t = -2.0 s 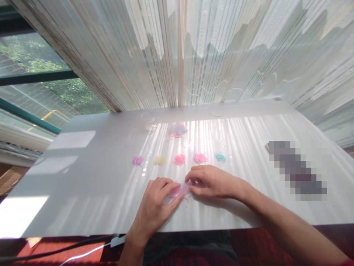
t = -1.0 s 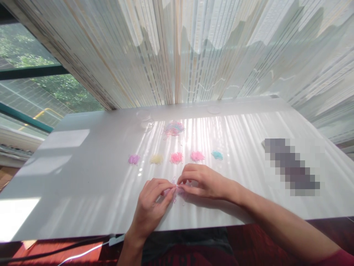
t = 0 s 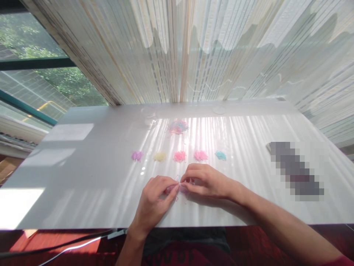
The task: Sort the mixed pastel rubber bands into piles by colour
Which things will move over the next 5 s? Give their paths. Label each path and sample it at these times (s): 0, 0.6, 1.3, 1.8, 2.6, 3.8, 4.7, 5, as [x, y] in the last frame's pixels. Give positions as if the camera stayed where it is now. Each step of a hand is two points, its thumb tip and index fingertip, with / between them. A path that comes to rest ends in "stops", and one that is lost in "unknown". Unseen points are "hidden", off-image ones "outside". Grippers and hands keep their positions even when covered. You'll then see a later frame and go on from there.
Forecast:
light pink rubber band: [180, 183] [183, 180] [207, 154] [205, 154] [203, 157] hidden hidden hidden
right hand: [183, 187]/[181, 186] [187, 183]/[185, 184] [211, 154]/[211, 156] [209, 154]/[210, 157] [209, 157]/[207, 159] [184, 191]/[183, 187] [181, 190]/[177, 187] [182, 186]/[180, 185]

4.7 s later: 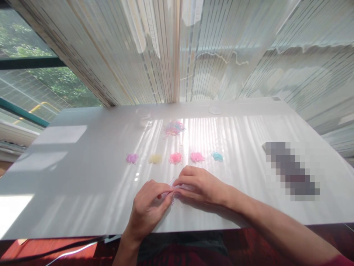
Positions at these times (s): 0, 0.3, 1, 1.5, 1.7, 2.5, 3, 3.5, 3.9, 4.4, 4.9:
coral pink rubber band: hidden hidden [170, 185] [167, 178] [170, 173] [172, 158] [171, 160] hidden hidden hidden hidden
light pink rubber band: hidden hidden [178, 180] [188, 165] [190, 161] [202, 145] [199, 148] [185, 171] [181, 174] stops
left hand: [170, 191]/[174, 191] [168, 189]/[170, 190] [167, 187]/[168, 188] [163, 180]/[164, 181] [166, 176]/[167, 176] [167, 160]/[170, 160] [166, 163]/[168, 161] [178, 175]/[180, 167] [177, 176]/[179, 175] [175, 176]/[177, 175] [174, 175]/[177, 175]
right hand: [176, 193]/[172, 190] [177, 189]/[175, 188] [181, 182]/[179, 182] [191, 167]/[189, 168] [194, 163]/[191, 164] [206, 147]/[203, 149] [203, 150]/[201, 151] [188, 171]/[188, 171] [184, 176]/[184, 175] [187, 174]/[185, 176] [187, 173]/[186, 175]

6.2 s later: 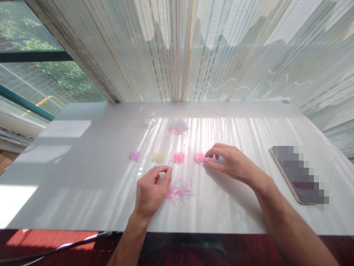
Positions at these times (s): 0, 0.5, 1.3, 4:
left hand: [168, 170]/[170, 172] [168, 170]/[169, 172] [165, 185]/[169, 183] [175, 185]/[174, 182]
right hand: [208, 160]/[208, 162] [206, 158]/[201, 158] [198, 184]/[204, 188] [193, 176]/[190, 178]

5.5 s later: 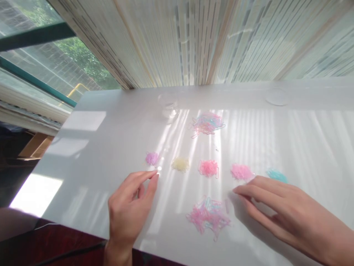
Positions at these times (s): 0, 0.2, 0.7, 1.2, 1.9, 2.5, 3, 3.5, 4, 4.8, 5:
tangle of mixed pastel rubber bands: [209, 216] [209, 216] [209, 216] [209, 216] [209, 216] [209, 216] [209, 216] [210, 213] [210, 217] [215, 222] [216, 222]
purple rubber band: hidden hidden hidden [228, 210] [147, 160] [147, 162] hidden hidden hidden hidden hidden
left hand: [153, 178]/[156, 176] [196, 204]/[202, 202] [208, 209]/[215, 208] [219, 213]/[226, 216] [143, 164]/[140, 162] [145, 169]/[141, 165] [196, 217]/[202, 212] [200, 216]/[203, 217] [194, 214]/[199, 212] [205, 221]/[210, 223] [200, 217]/[205, 218]
right hand: [243, 201]/[238, 202] [247, 201]/[243, 206] [235, 206]/[233, 215] [242, 211]/[242, 221] [236, 207]/[231, 211] [235, 205]/[230, 208] [233, 215]/[224, 211] [227, 219]/[228, 224] [234, 215]/[232, 218] [227, 229]/[220, 220] [231, 225]/[224, 221]

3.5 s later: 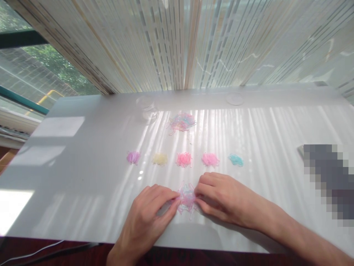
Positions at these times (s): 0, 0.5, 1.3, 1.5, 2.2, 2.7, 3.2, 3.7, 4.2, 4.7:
coral pink rubber band: hidden hidden hidden hidden [188, 191] [179, 170] [183, 162] hidden hidden hidden
left hand: [176, 200]/[179, 200] [171, 198]/[175, 196] [179, 202]/[183, 202] [175, 199]/[180, 200] [182, 195]/[187, 194] [174, 173]/[176, 174] [178, 166]/[178, 165] [184, 180]/[180, 179] [191, 188]/[189, 187] [194, 188]/[191, 191]
right hand: [199, 199]/[201, 204] [203, 194]/[202, 197] [194, 202]/[190, 199] [196, 198]/[194, 199] [199, 197]/[194, 196] [202, 182]/[201, 185] [204, 185]/[203, 191] [202, 188]/[198, 186] [198, 192]/[195, 188] [200, 196]/[200, 195]

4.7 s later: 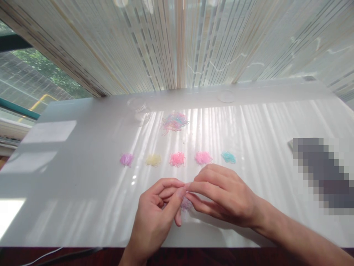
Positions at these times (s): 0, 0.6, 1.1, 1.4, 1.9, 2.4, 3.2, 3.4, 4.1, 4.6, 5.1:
light pink rubber band: [186, 187] [188, 190] [186, 189] [186, 188] [189, 183] [190, 182] [207, 156] [206, 158] hidden hidden hidden
purple rubber band: hidden hidden hidden hidden hidden [185, 183] [183, 184] [182, 183] [156, 173] [124, 161] hidden
left hand: [185, 186]/[183, 190] [180, 184]/[176, 183] [180, 191]/[182, 189] [176, 189]/[180, 189] [182, 187]/[186, 179] [179, 186]/[184, 185] [177, 187]/[181, 186] [176, 186]/[180, 185] [150, 177]/[154, 176] [121, 164]/[122, 163] [155, 190]/[158, 182]
right hand: [190, 195]/[190, 193] [192, 192]/[190, 194] [193, 192]/[190, 192] [192, 191]/[189, 192] [195, 182]/[193, 186] [194, 184]/[194, 187] [212, 158]/[211, 161] [211, 158]/[210, 161] [197, 183]/[191, 184] [197, 180]/[194, 185] [200, 182]/[198, 187]

